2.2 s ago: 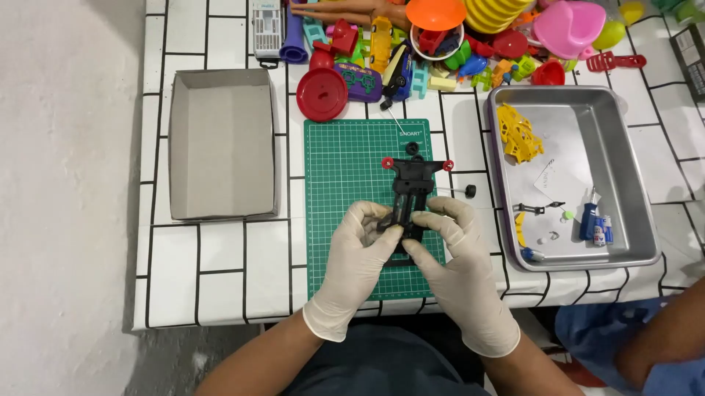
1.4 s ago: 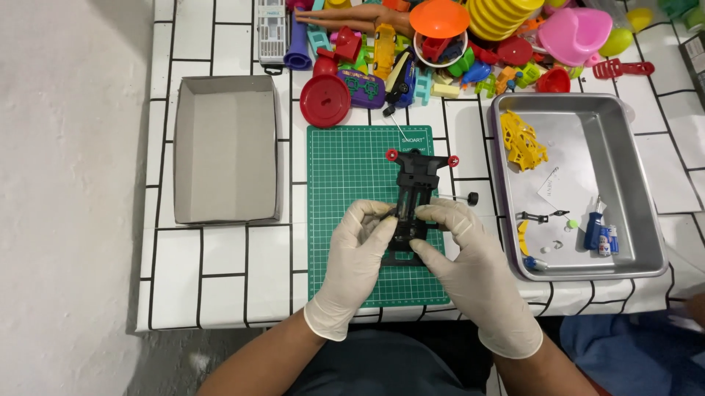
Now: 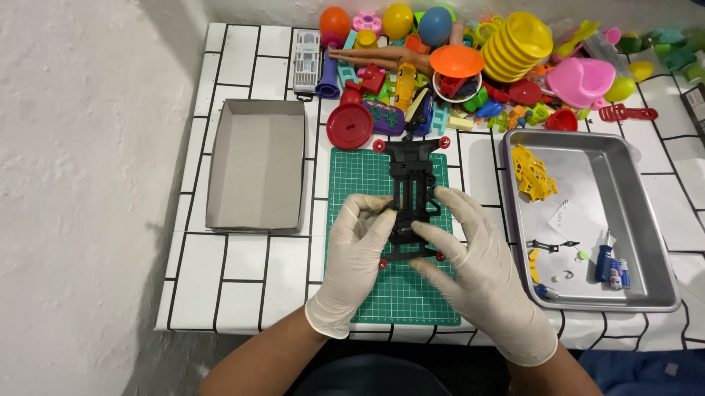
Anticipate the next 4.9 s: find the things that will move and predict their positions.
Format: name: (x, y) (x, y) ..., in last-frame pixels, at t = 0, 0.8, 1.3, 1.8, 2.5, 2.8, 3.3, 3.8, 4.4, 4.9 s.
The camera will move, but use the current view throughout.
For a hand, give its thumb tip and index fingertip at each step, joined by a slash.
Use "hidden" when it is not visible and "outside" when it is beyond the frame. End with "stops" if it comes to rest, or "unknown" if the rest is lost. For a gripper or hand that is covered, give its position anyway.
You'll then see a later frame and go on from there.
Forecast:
black toy car chassis with red rollers: (411, 198) (409, 199) (420, 202) (432, 220) (430, 226) (432, 228) (458, 248) (454, 240) (449, 234) (452, 231)
small metal contact clip: (568, 275) (568, 275) (568, 275) (568, 275) (541, 278) (526, 280) (496, 283) hidden hidden hidden
left hand: (390, 214)/(388, 208) (390, 217)/(383, 214) (398, 210)/(398, 191) (414, 223)/(419, 207) (413, 229)/(418, 215) (414, 231)/(420, 216) (439, 252)/(447, 236) (436, 247)/(444, 229) (432, 242)/(441, 221) (436, 245)/(444, 220)
right hand: (411, 258)/(418, 224) (412, 257)/(418, 231) (427, 269)/(455, 212) (500, 263)/(519, 225) (586, 279)/(572, 272) (574, 273)/(567, 266) (508, 289)/(508, 284) (460, 269)/(458, 265) (448, 251)/(450, 251) (449, 246)/(454, 250)

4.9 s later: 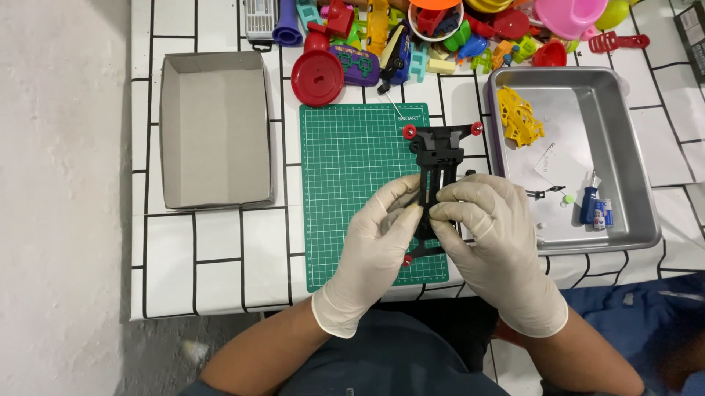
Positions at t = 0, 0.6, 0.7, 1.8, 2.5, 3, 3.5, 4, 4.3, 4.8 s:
black toy car chassis with red rollers: (436, 189) (435, 188) (435, 187) (420, 203) (419, 205) (413, 204) (395, 192) (366, 185) (374, 193) (369, 190)
metal axle with one black wheel: (469, 173) (469, 173) (469, 173) (469, 173) (469, 173) (469, 173) (469, 173) (469, 173) (449, 175) (446, 189)
left hand: (420, 207)/(427, 178) (427, 204)/(429, 171) (427, 204)/(429, 171) (404, 219)/(409, 191) (402, 220)/(406, 195) (395, 215)/(399, 192) (377, 205)/(378, 179) (358, 193)/(355, 174) (365, 201)/(362, 179) (355, 200)/(345, 168)
right hand: (434, 205)/(440, 211) (434, 209)/(436, 212) (434, 209)/(436, 212) (423, 231)/(417, 214) (415, 228)/(415, 213) (422, 224)/(417, 213) (444, 235)/(442, 219) (469, 216)/(481, 183) (461, 192)/(461, 164) (436, 194)/(440, 178)

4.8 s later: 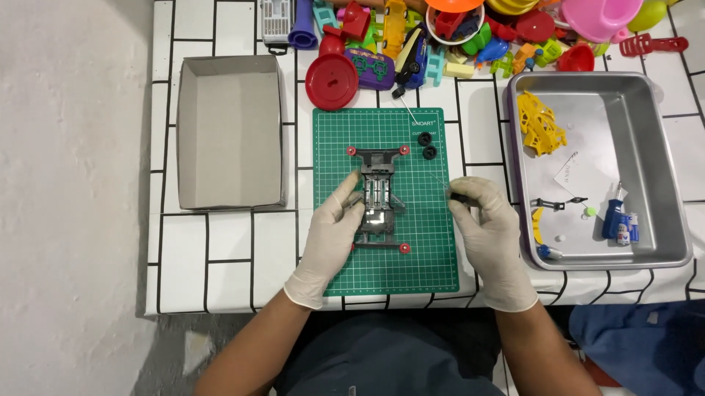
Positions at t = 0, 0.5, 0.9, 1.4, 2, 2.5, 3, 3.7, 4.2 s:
black toy car chassis with red rollers: (378, 196) (368, 154) (372, 153) (373, 152) (373, 155) (385, 177) (393, 179) (422, 179) (419, 181)
metal axle with one black wheel: (457, 197) (415, 139) (413, 144) (422, 142) (450, 130) (444, 192) (457, 200) stops
small silver motor with blue end cap: (549, 253) (549, 253) (549, 253) (549, 253) (549, 253) (549, 253) (549, 253) (553, 233) (551, 230)
left hand: (364, 206)/(355, 172) (349, 163)/(347, 126) (355, 164)/(353, 126) (363, 165)/(360, 129) (368, 176)/(356, 142) (365, 189)/(358, 167) (362, 183)/(360, 170) (391, 186)/(399, 175) (394, 190)/(401, 177)
right hand: (447, 202)/(452, 186) (421, 152)/(422, 139) (416, 157)/(418, 146) (429, 155)/(430, 145) (452, 143)/(459, 133) (434, 203)/(438, 189) (452, 214)/(458, 193) (565, 247)/(559, 237) (567, 239)/(557, 224)

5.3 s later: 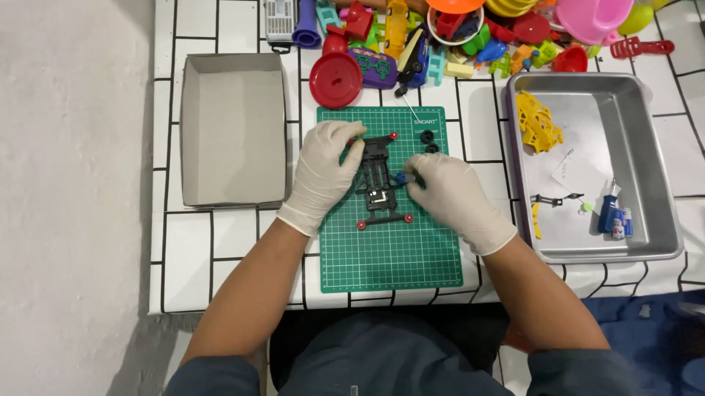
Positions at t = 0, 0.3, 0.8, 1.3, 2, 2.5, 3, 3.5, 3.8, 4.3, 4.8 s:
black toy car chassis with red rollers: (377, 179) (379, 177) (369, 146) stops
small silver motor with blue end cap: (405, 178) (421, 168) (422, 175) (420, 175) (419, 178) (418, 179) (421, 184) stops
left hand: (361, 139)/(367, 131) (395, 178)/(394, 132) (399, 172)/(404, 144) (417, 183)/(412, 176) (414, 189)/(413, 172) (414, 184)/(409, 180) (421, 196)/(411, 184) stops
right hand: (413, 187)/(409, 174) (419, 181)/(415, 161) (414, 186)/(419, 170) (416, 186)/(418, 172) (415, 189)/(418, 173) (417, 185)/(410, 182) (421, 193)/(420, 181) (419, 184)/(424, 182) (420, 184)/(426, 182) (418, 184)/(423, 184) (418, 184)/(420, 184)

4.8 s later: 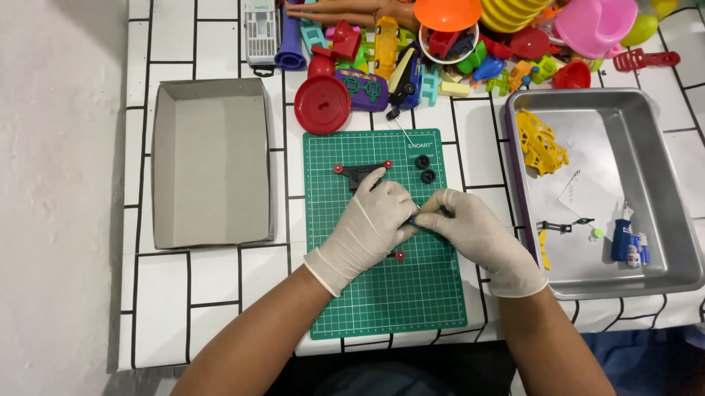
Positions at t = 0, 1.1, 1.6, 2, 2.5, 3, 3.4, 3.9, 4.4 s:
black toy car chassis with red rollers: (359, 177) (359, 177) (359, 177) (359, 177) (366, 214) (368, 208) stops
small silver motor with blue end cap: (412, 218) (368, 186) (376, 187) (376, 186) (370, 222) (367, 230) stops
left hand: (419, 230)/(407, 215) (369, 189)/(383, 184) (389, 201)/(380, 185) (385, 207)/(374, 179) (349, 213)/(359, 187) (351, 220)/(362, 196) stops
right hand: (413, 218)/(415, 217) (422, 171)/(411, 151) (396, 181)/(384, 167) (390, 188)/(385, 175) (375, 232)/(364, 212) (372, 240)/(362, 225) (370, 237)/(362, 223) (369, 235)/(362, 223) (370, 233)/(369, 223)

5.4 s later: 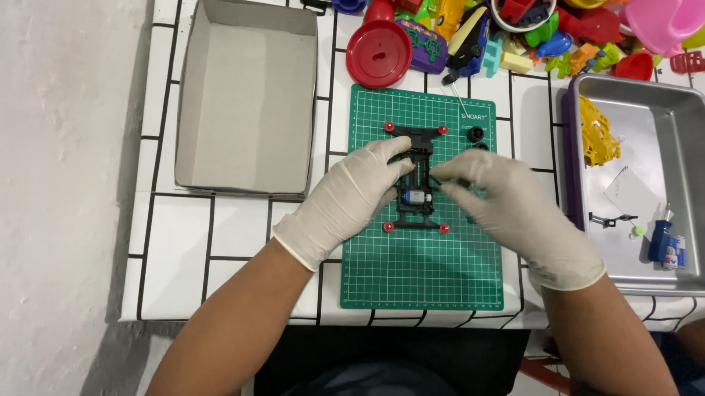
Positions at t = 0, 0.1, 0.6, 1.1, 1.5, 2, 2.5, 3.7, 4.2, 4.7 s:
black toy car chassis with red rollers: (415, 177) (414, 177) (418, 175) (419, 175) (419, 178) (420, 176) (422, 176) (420, 178) (423, 177) (439, 187)
metal axle with one black wheel: (471, 218) (471, 218) (471, 218) (471, 218) (471, 218) (471, 218) (471, 218) (471, 218) (518, 211) outside
small silver motor with blue end cap: (414, 197) (414, 197) (415, 196) (416, 196) (416, 198) (417, 197) (416, 197) (414, 194) (415, 195) (447, 199)
left hand: (398, 189)/(417, 162) (396, 188)/(416, 163) (414, 197)/(423, 166) (413, 201)/(421, 177) (414, 202)/(418, 183) (417, 199)/(419, 182) (418, 199)/(420, 172) (409, 160)/(406, 147) (412, 160)/(433, 142) (411, 165)/(414, 151)
right hand: (444, 185)/(432, 175) (460, 171)/(449, 160) (445, 194)/(438, 178) (439, 200)/(432, 186) (436, 201)/(428, 186) (441, 192)/(435, 178) (462, 175)/(450, 160) (502, 152)/(494, 142) (486, 213)/(499, 197) (668, 244)/(683, 229)

